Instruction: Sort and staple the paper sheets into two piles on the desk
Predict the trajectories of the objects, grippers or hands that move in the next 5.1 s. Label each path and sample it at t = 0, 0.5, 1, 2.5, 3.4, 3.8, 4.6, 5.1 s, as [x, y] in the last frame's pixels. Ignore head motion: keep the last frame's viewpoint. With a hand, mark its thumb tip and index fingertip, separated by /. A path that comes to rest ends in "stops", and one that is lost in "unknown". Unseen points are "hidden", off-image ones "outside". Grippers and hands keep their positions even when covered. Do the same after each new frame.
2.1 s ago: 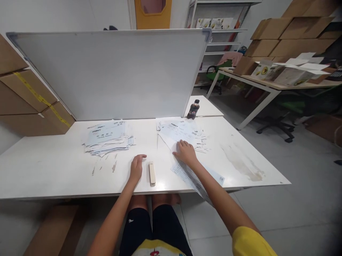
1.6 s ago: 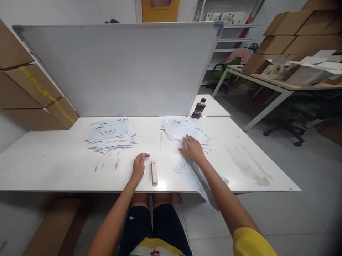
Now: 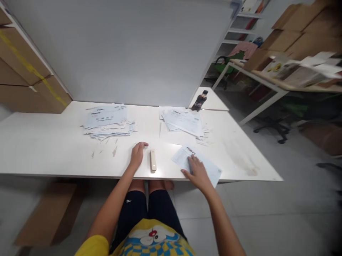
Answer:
pale blue printed sheet: [197, 165] [202, 166] [198, 165] [163, 175] hidden hidden hidden hidden
testing report with title cover: [106, 117] [106, 117] [109, 118] [184, 170] [202, 166] [202, 171] [179, 188] [178, 185]
left hand: [143, 142]/[149, 146] [139, 134]/[142, 135] [123, 128]/[122, 127] [191, 194]/[198, 192] [173, 164]/[173, 153] [169, 175]/[167, 165] [159, 167]/[162, 155] [159, 168]/[161, 157]
right hand: [185, 168]/[189, 156] [187, 170]/[190, 157] [186, 169]/[189, 157] [201, 181]/[205, 177] [215, 168]/[216, 167] [215, 173]/[214, 173] [198, 188]/[195, 181] [197, 184]/[194, 179]

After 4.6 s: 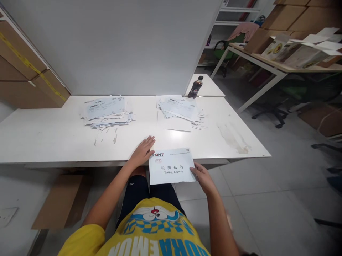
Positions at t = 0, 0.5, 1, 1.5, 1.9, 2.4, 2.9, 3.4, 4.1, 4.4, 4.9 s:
testing report with title cover: [172, 166] [171, 164] [190, 118] [179, 109] stops
printed PONY form sheets: [106, 107] [106, 107] [106, 107] [106, 107] [106, 107] [105, 108] [116, 120] [132, 126] [164, 133] [163, 134] [165, 128]
left hand: [155, 151]/[157, 140] [154, 152]/[156, 142] [156, 153]/[151, 133] [156, 152]/[148, 133] [131, 121]/[133, 117] [114, 114]/[113, 113] [123, 125]/[125, 126] [136, 133]/[142, 128] [130, 115]/[126, 107] [122, 118]/[122, 120] [171, 145]/[181, 135]
right hand: [190, 167]/[187, 162] [189, 163]/[186, 160] [207, 124]/[205, 124] [179, 129]/[179, 122] [177, 130]/[180, 123] [178, 129]/[179, 123] [182, 128]/[180, 124] [173, 137]/[172, 131] [180, 133]/[181, 129] [179, 133]/[180, 129] [182, 131]/[179, 125]

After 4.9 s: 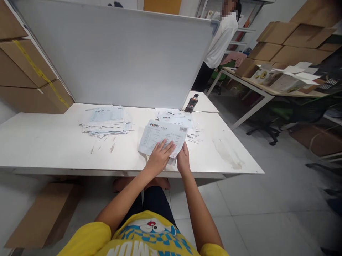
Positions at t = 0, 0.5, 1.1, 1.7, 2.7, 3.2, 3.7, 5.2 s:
cream stapler: [148, 155] [148, 155] [148, 155] [149, 155] hidden hidden hidden [147, 162]
printed PONY form sheets: [162, 139] [179, 148] [186, 158] [167, 177] [164, 174] [177, 157] [176, 129] [178, 127]
printed PONY table sheets: hidden [108, 115] [108, 115] [108, 115] [108, 115] [108, 115] [108, 115] [105, 126]
left hand: [169, 156]/[178, 147] [160, 158]/[149, 142] [166, 159]/[167, 153] [149, 158]/[150, 150] [153, 164]/[156, 153] [150, 162]/[154, 152] [148, 161]/[152, 151] [149, 168]/[152, 157]
right hand: [179, 143]/[176, 137] [193, 153]/[193, 149] [195, 162]/[199, 157] [186, 180]/[184, 172] [182, 175]/[183, 167] [194, 153]/[194, 144] [171, 126]/[177, 118] [124, 123]/[121, 124]

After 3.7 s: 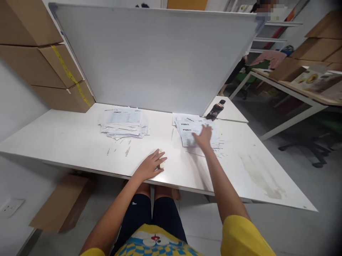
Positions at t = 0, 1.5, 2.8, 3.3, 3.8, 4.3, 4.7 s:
cream stapler: hidden [162, 169] [161, 154] [161, 154] [161, 154] hidden hidden
printed PONY table sheets: [124, 117] [123, 127] [191, 176] [189, 170] [175, 186] [170, 179] [174, 176]
left hand: [163, 169]/[168, 159] [164, 177]/[168, 165] [170, 166]/[166, 164] [172, 171]/[170, 166] [150, 161]/[150, 155] [167, 148]/[168, 145] [166, 147]/[169, 147]
right hand: [190, 132]/[198, 123] [141, 125]/[138, 126] [213, 174]/[215, 167] [213, 172]/[212, 168] [198, 187]/[195, 184] [193, 184]/[191, 181] [195, 181]/[196, 180]

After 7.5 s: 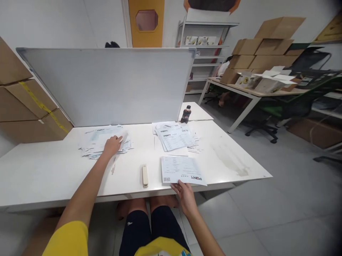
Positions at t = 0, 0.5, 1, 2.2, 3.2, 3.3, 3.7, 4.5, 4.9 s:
printed PONY sheets with barcode: [182, 171] [193, 172] [200, 173] [182, 171] [183, 171] [183, 170] [185, 170] [179, 172] [181, 187]
white paper sheet: [122, 141] [168, 169] [157, 152] hidden [134, 140] [143, 137] [177, 125] [178, 139] [178, 139]
left hand: [124, 142]/[124, 139] [181, 176]/[184, 171] [142, 138]/[144, 140] unknown
right hand: [178, 180]/[180, 180] [184, 185]/[181, 183] [185, 183]/[182, 177] [183, 182]/[182, 182] [184, 181]/[182, 182] [184, 181]/[182, 183] [184, 181]/[182, 183] [184, 183]/[182, 182] [196, 196]/[194, 198]

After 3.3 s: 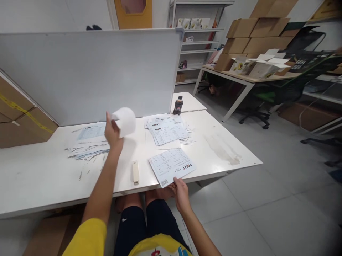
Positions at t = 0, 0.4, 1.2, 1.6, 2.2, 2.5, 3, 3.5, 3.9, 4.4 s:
printed PONY sheets with barcode: [171, 166] [173, 166] [168, 169] [170, 183] [169, 185] [163, 177] [173, 172] [171, 173] [160, 202] [162, 197]
white paper sheet: [130, 134] [166, 119] [167, 133] stops
right hand: [174, 177]/[172, 178] [174, 177]/[172, 178] [174, 178]/[172, 178] [186, 190]/[184, 192] [183, 175]/[175, 178] [184, 183]/[179, 183] [188, 167]/[192, 152] [187, 169]/[186, 167] [177, 193]/[176, 191] [178, 190]/[176, 188]

